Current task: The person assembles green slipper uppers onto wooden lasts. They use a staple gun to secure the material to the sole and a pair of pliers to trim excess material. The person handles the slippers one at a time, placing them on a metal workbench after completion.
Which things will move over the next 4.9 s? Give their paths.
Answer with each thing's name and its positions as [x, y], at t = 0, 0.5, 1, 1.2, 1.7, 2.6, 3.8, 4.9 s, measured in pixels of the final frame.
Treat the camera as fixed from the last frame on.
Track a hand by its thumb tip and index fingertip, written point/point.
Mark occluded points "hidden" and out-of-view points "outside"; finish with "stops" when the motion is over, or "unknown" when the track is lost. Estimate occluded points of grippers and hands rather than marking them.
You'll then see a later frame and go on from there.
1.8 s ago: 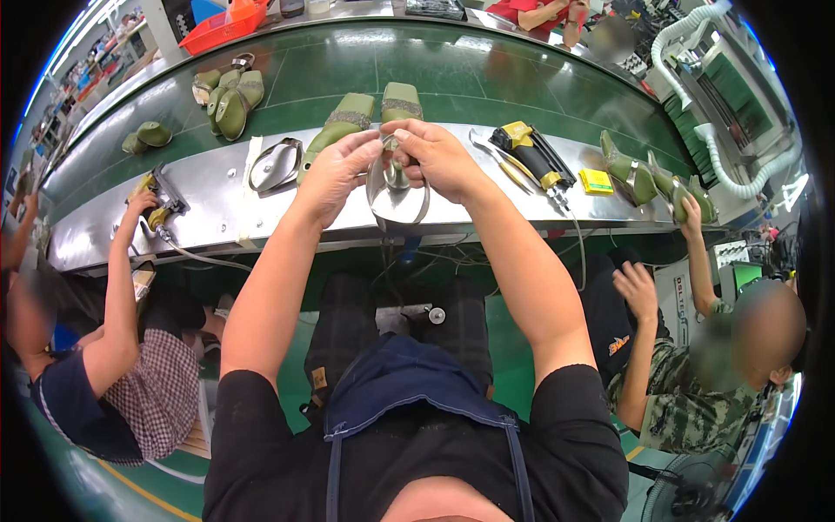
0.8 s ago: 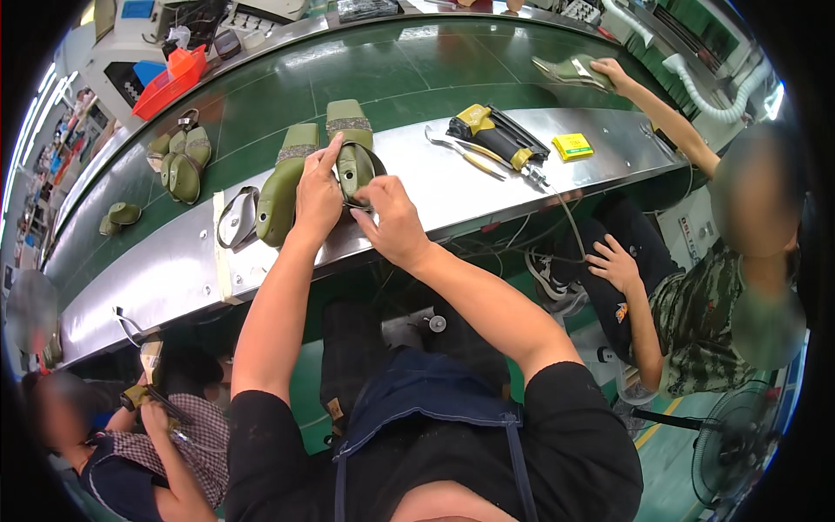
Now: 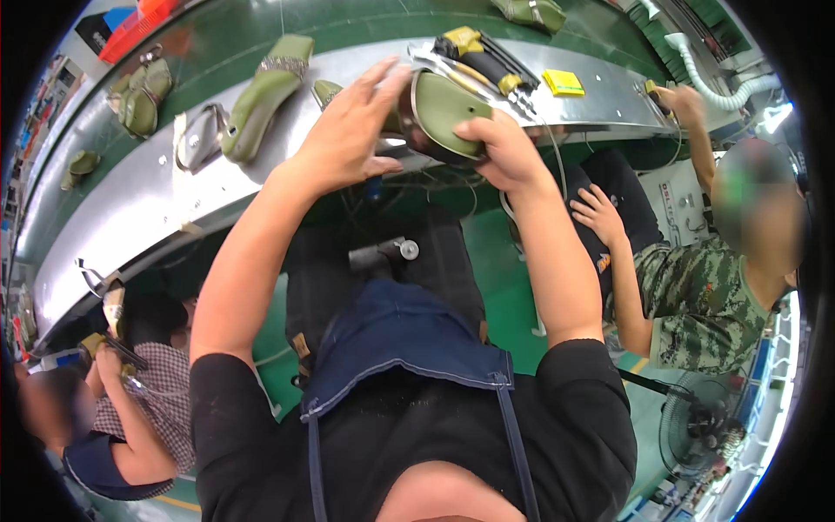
green shoe last with glittery band: [415, 115] [436, 235] [398, 278] [403, 276] [406, 279] [406, 274] [413, 269] [414, 271]
metallic heel strap: [415, 128] [436, 261] [397, 232] [397, 227] [397, 235] [398, 232] [414, 220] [417, 222]
left hand: [398, 155]/[408, 68] [416, 274]/[415, 209] [405, 271]/[409, 276] [407, 265]/[414, 273] [408, 268]/[403, 265] [415, 264]/[394, 235] [404, 226]/[404, 213] [412, 228]/[410, 219]
right hand: [460, 128]/[442, 111] [465, 222]/[441, 233] [403, 242]/[410, 248] [403, 237]/[411, 245] [406, 240]/[414, 246] [420, 251]/[414, 234] [423, 228]/[421, 215] [429, 229]/[425, 221]

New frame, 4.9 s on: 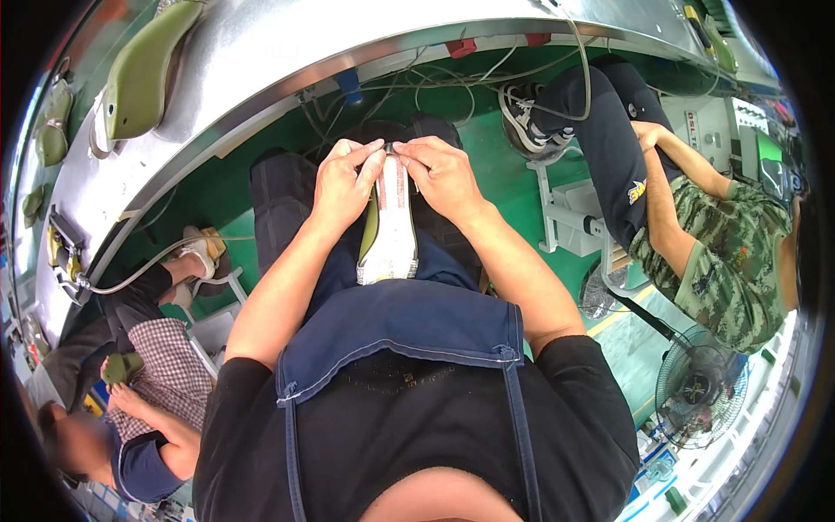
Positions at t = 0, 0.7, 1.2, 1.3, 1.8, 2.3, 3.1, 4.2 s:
metallic heel strap: [390, 149] [391, 145] [393, 146] [394, 145] [379, 164] [382, 163] stops
yellow-handled pliers: hidden hidden hidden hidden hidden hidden outside [439, 210]
left hand: [383, 158]/[380, 143] [384, 150]/[380, 143] [386, 149]/[381, 142] [387, 151]/[383, 140] [411, 233]/[409, 208] [406, 230]/[408, 215] [410, 235]/[414, 215] [414, 228]/[418, 211]
right hand: [407, 158]/[400, 147] [401, 149]/[402, 145] [402, 149]/[404, 143] [403, 153]/[406, 144] [390, 209]/[389, 212] [391, 214]/[390, 217] outside [470, 226]/[472, 217]

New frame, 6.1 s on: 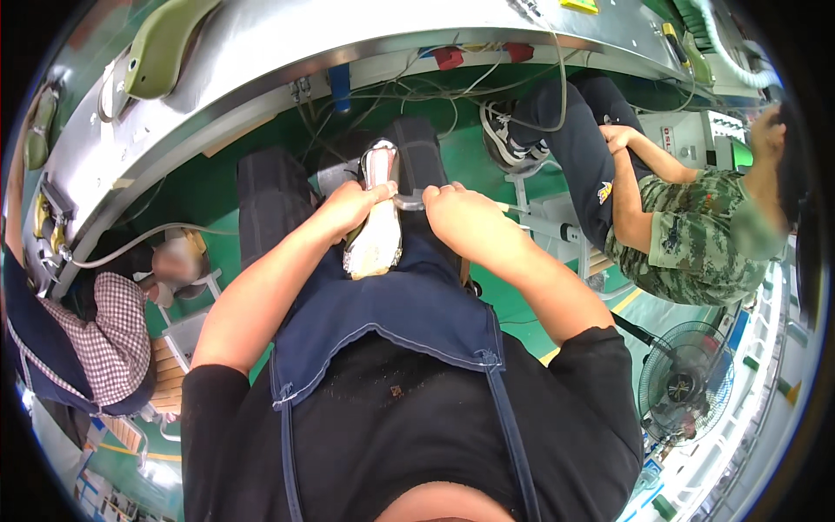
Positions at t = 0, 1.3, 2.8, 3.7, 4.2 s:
green shoe last with glittery band: [376, 211] [397, 249] [400, 232] stops
metallic heel strap: [391, 157] [413, 197] [414, 184] [412, 179] [415, 177]
yellow-handled pliers: [420, 202] hidden hidden [417, 220] [422, 224]
yellow and black staple gun: hidden [514, 165] [445, 4] [474, 10] [474, 10]
left hand: [392, 188]/[381, 208] [409, 237]/[378, 226] [405, 239]/[372, 197] [388, 219]/[377, 185] [384, 162]/[409, 154]
right hand: [441, 215]/[440, 204] [516, 230]/[513, 198] [462, 34]/[457, 13] [441, 236]/[442, 227] [449, 237]/[445, 231]

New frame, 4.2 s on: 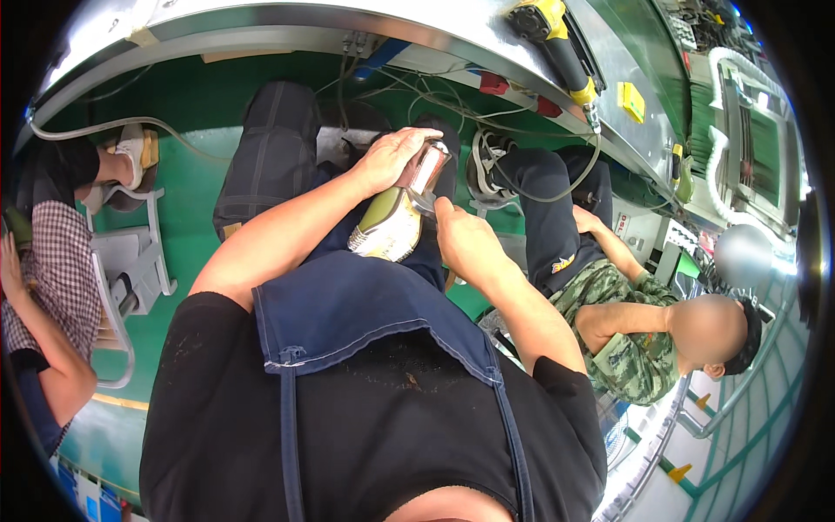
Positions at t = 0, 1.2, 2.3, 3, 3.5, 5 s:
green shoe last with glittery band: [402, 206] [396, 203] [396, 201] [393, 210] [399, 199] [433, 188]
metallic heel strap: [438, 159] [432, 164] [428, 165] [409, 154] [430, 165] [431, 264]
yellow-handled pliers: [427, 205] [430, 212] hidden hidden hidden [544, 39]
yellow and black staple gun: [557, 46] [557, 46] [546, 134] [463, 198] [588, 54] [602, 66]
left hand: [420, 132]/[438, 136] [413, 181]/[406, 193] [417, 191]/[387, 173] [416, 208]/[391, 178] [416, 213]/[405, 188] [426, 202]/[468, 109]
right hand: [449, 227]/[448, 219] [443, 223]/[447, 218] [527, 166]/[533, 143] [474, 238]/[472, 216] [569, 76]/[595, 65] [447, 281]/[479, 268]

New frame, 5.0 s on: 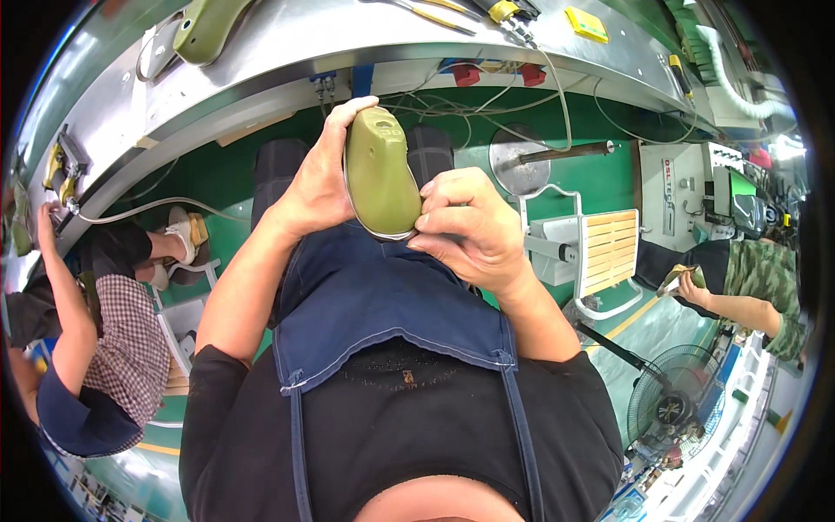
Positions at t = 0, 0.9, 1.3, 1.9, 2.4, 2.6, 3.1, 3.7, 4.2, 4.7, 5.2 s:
green shoe last with glittery band: [381, 174] [383, 190] [349, 187] [356, 198] [378, 188] [378, 195] [374, 198] [370, 200] [368, 199] [377, 203] [363, 214]
metallic heel strap: [391, 236] [389, 247] [359, 233] [359, 238] [376, 178] [378, 184] [375, 180] [369, 179] [368, 178] [379, 216] [368, 243]
left hand: [390, 190]/[372, 98] [391, 215]/[383, 120] [386, 241]/[354, 143] [377, 247]/[367, 163] [387, 234]/[392, 170] [384, 240]/[397, 179] [384, 241]/[391, 181] [381, 238]/[386, 181] [380, 234]/[382, 179] [358, 240]/[360, 168] [364, 261]/[355, 161]
right hand: [408, 248]/[421, 222] [405, 254]/[418, 238] [389, 248]/[405, 231] [384, 250]/[402, 235] [398, 182]/[402, 170] [394, 186]/[408, 180] [386, 184]/[403, 184] [377, 178]/[396, 176] [372, 202]/[392, 170] [364, 248]/[378, 161] [359, 264]/[361, 168]

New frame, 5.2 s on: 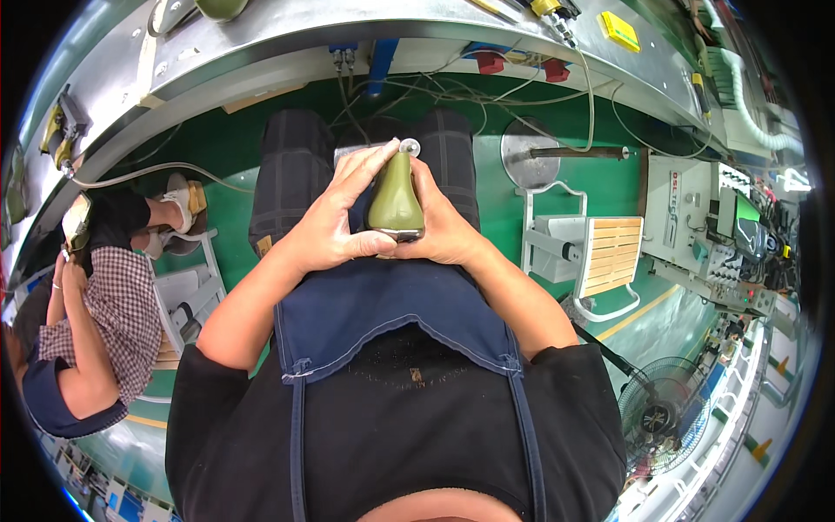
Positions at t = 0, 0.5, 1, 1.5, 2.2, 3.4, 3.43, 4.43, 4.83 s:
green shoe last with glittery band: [395, 202] [398, 216] [414, 168] [413, 157] [408, 170] [353, 37] [353, 25] outside outside
metallic heel strap: [398, 235] [393, 263] [417, 216] [405, 199] [395, 214] [336, 40] [339, 30] outside outside
metallic heel strap: [170, 14] [170, 14] [170, 14] [170, 14] [170, 14] [170, 14] [170, 14] [186, 3] [207, 15]
left hand: [397, 257]/[391, 144] [417, 280]/[402, 156] [391, 227]/[396, 221] [374, 207]/[379, 194] [394, 218]/[388, 134] [330, 50]/outside [324, 45]/outside [209, 17]/[196, 11] outside/[212, 3]
right hand: [383, 254]/[393, 150] [382, 237]/[406, 148] [408, 172]/[446, 108] [414, 166]/[445, 104] [385, 195]/[437, 111] [396, 139]/[391, 47] [404, 111]/[394, 41] outside [255, 15]/outside

